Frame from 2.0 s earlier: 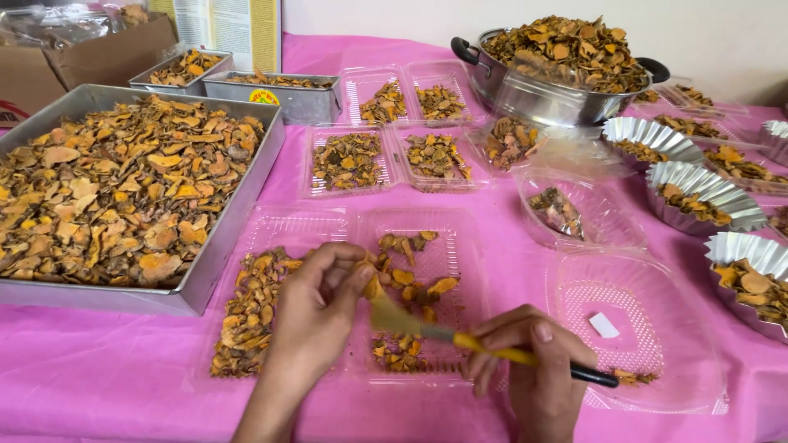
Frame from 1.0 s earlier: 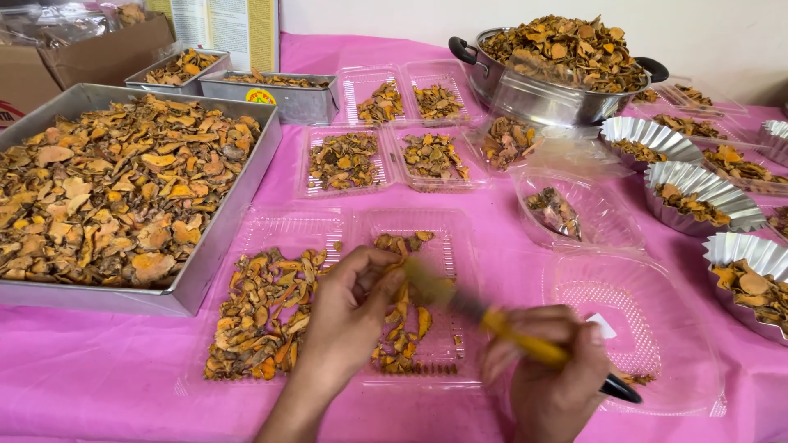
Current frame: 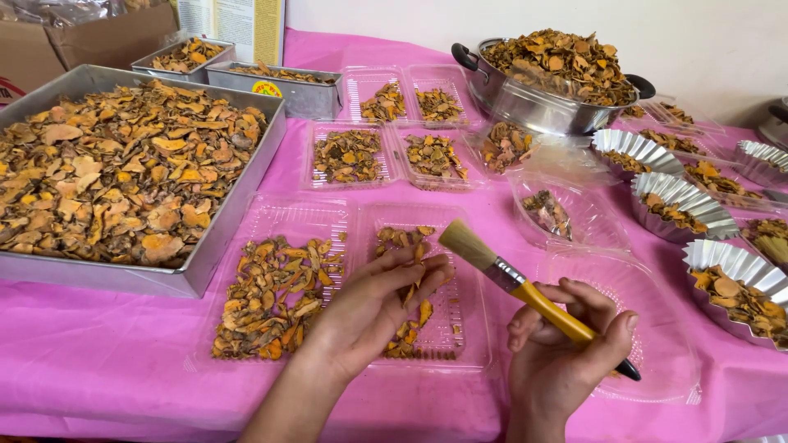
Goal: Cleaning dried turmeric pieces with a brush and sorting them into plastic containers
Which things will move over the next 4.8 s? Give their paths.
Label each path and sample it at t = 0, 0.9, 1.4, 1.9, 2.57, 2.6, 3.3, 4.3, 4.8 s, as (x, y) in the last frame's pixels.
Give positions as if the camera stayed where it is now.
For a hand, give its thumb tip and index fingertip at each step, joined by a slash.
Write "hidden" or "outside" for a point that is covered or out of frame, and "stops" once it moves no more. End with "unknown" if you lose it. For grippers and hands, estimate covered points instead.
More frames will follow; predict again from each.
yellow-handled paintbrush: (537, 298) (515, 304) (580, 302) (576, 316) (558, 322) (558, 323) (503, 312) (531, 314) (505, 315)
dried turmeric slice: hidden hidden hidden hidden hidden hidden (360, 266) (404, 272) (401, 272)
left hand: (419, 269)/(426, 253) (402, 313)/(413, 226) (392, 310)/(441, 253) (322, 249)/(335, 228) (292, 269)/(300, 254) (290, 268)/(297, 252) (353, 283)/(361, 267) (398, 284)/(405, 273) (397, 287)/(407, 278)
right hand: (627, 316)/(563, 291) (598, 311)/(517, 312) (660, 358)/(580, 304) (669, 381)/(585, 317) (655, 379)/(565, 327) (655, 379)/(564, 327) (604, 344)/(501, 328) (618, 334)/(528, 323) (599, 311)/(514, 312)

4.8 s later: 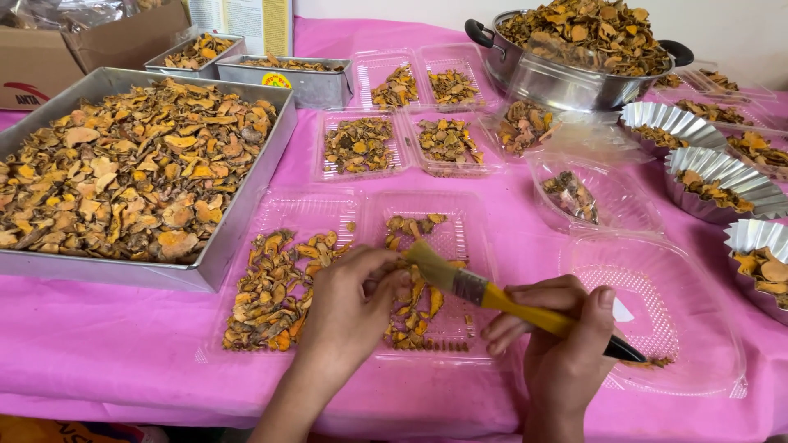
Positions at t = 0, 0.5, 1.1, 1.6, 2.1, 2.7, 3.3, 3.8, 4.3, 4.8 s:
yellow-handled paintbrush: (517, 305) (575, 306) (568, 311) (565, 315) (564, 315) (541, 315) (509, 328) (523, 312) (528, 329) (525, 338)
dried turmeric slice: (408, 262) (459, 304) stops
dried turmeric slice: hidden hidden hidden hidden hidden (308, 258) (398, 265) (407, 267) (416, 296) (420, 289)
left hand: (404, 277)/(414, 268) (350, 256)/(364, 237) (278, 292)/(274, 276) (292, 311)/(281, 271) (304, 296)/(289, 277) (309, 267)/(308, 257) (393, 268)/(394, 258) (400, 274)/(402, 261) (400, 289)/(406, 273) (408, 291)/(413, 284)
right hand: (620, 300)/(527, 302) (683, 334)/(585, 310) (674, 339)/(583, 319) (676, 342)/(585, 323) (671, 339)/(580, 324) (642, 323)/(546, 321) (594, 307)/(510, 320) (617, 311)/(523, 316) (648, 305)/(550, 331) (643, 303)/(548, 330)

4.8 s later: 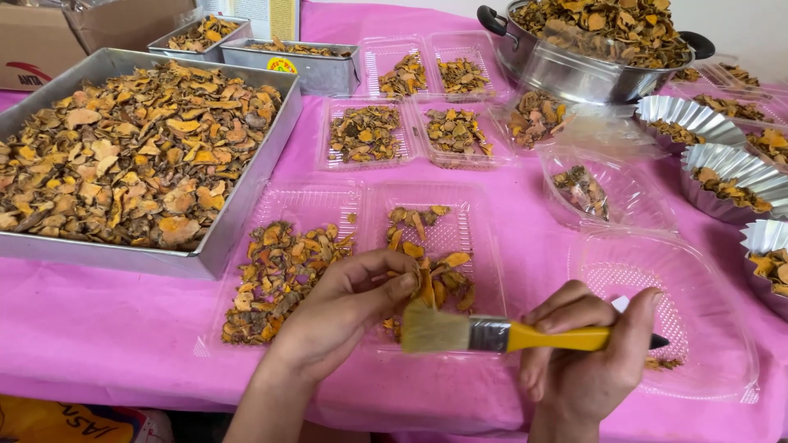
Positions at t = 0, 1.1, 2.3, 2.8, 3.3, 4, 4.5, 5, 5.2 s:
yellow-handled paintbrush: (532, 336) (583, 310) (570, 314) (563, 315) (516, 319) (517, 330) (539, 321) (543, 323) (551, 314)
dried turmeric slice: (425, 283) (450, 243) stops
dried turmeric slice: hidden hidden (291, 266) (304, 267) (377, 267) (401, 269) (411, 284) (416, 273) (417, 263)
left hand: (412, 284)/(417, 278) (293, 319)/(284, 279) (285, 281)/(291, 258) (294, 279)/(296, 263) (359, 278)/(363, 267) (389, 278)/(397, 268) (396, 281)/(402, 266) (399, 283)/(405, 268) (401, 279)/(404, 262)
right hand: (658, 303)/(557, 328) (701, 339)/(603, 326) (688, 329)/(586, 325) (672, 321)/(577, 321) (623, 312)/(520, 319) (625, 314)/(522, 324) (652, 312)/(541, 328) (661, 312)/(553, 328) (667, 317)/(559, 328)

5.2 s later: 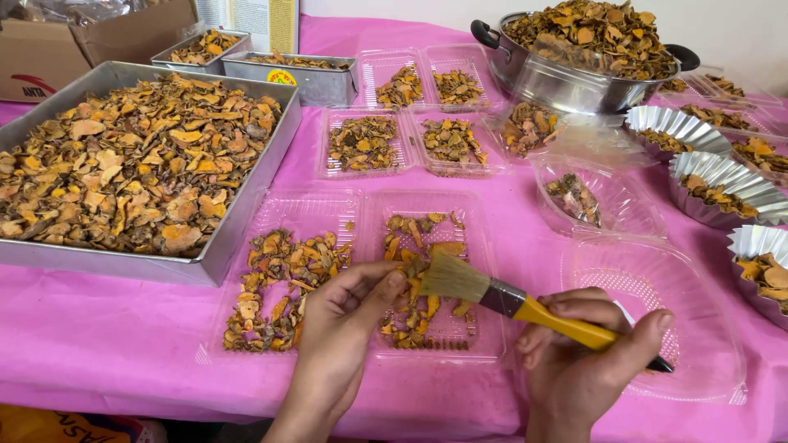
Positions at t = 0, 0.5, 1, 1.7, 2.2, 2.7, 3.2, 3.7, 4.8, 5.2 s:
yellow-handled paintbrush: (543, 316) (536, 322) (517, 343) (555, 313) (549, 317) (550, 318) (551, 318) (549, 320) (544, 323) (544, 324)
left hand: (398, 283)/(401, 266) (404, 281)/(404, 264) (403, 273)/(406, 256) (296, 313)/(293, 285) (301, 328)/(300, 308) (317, 327)/(307, 316) (290, 284)/(291, 268) (293, 315)/(298, 302) (305, 308)/(302, 307) (305, 306)/(302, 304)
right hand: (654, 319)/(552, 330) (652, 334)/(537, 329) (634, 323)/(525, 338) (656, 317)/(569, 316) (646, 315)/(563, 317) (645, 314)/(562, 317) (645, 316)/(564, 319) (644, 317)/(563, 321) (628, 314)/(556, 323) (624, 313)/(555, 323)

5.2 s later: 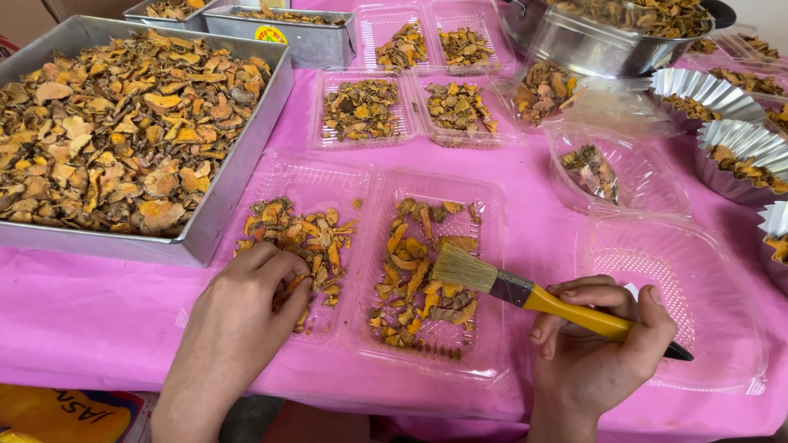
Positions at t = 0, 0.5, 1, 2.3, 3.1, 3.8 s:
yellow-handled paintbrush: (559, 308) (556, 306) (555, 309) (551, 304) (543, 302) (544, 311)
small dried turmeric piece: hidden hidden hidden (317, 274) (284, 248) (286, 251)
left hand: (300, 286)/(297, 283) (304, 283)/(300, 285) (306, 281)/(300, 283) (313, 280)/(321, 278) (283, 260)/(293, 239) (275, 257)/(288, 244)
right hand: (650, 297)/(571, 306) (645, 297)/(569, 305) (638, 297)/(565, 306) (634, 295)/(560, 303) (626, 290)/(553, 301) (625, 297)/(552, 306)

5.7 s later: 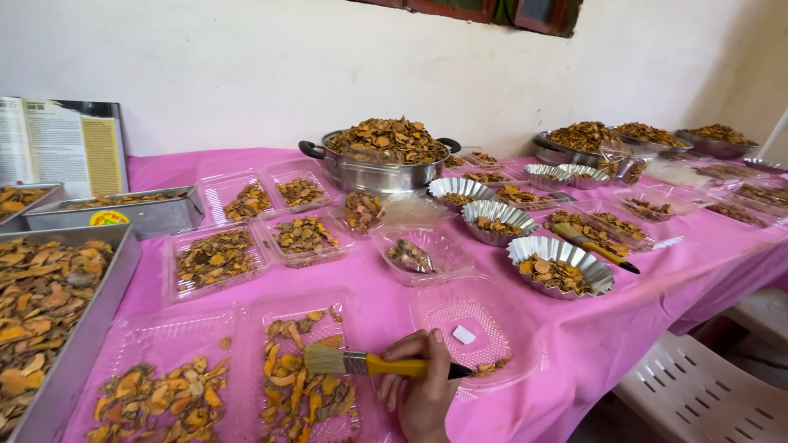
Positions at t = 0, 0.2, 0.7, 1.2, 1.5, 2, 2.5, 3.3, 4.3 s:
yellow-handled paintbrush: (388, 365) (391, 367) (385, 339) (344, 267) (334, 264) (349, 268) (356, 267) (359, 244) (357, 267)
small dried turmeric piece: hidden hidden (225, 322) (256, 284) (250, 287) hidden hidden hidden hidden
small dried turmeric piece: hidden hidden hidden hidden hidden hidden hidden (290, 244) (272, 280)
left hand: (173, 428)/(178, 412) (175, 424)/(185, 402) (234, 335)/(245, 328) (256, 303)/(273, 283) (252, 309)/(267, 288) (258, 412)/(272, 383) (293, 387)/(307, 370) (294, 257)/(301, 255) (268, 298)/(287, 285)
right hand: (437, 334)/(387, 360) (440, 336)/(390, 363) (446, 303)/(388, 335) (382, 215)/(350, 255) (372, 214)/(341, 252) (386, 227)/(350, 259) (392, 230)/(356, 259) (364, 234)/(360, 239) (399, 234)/(369, 256)

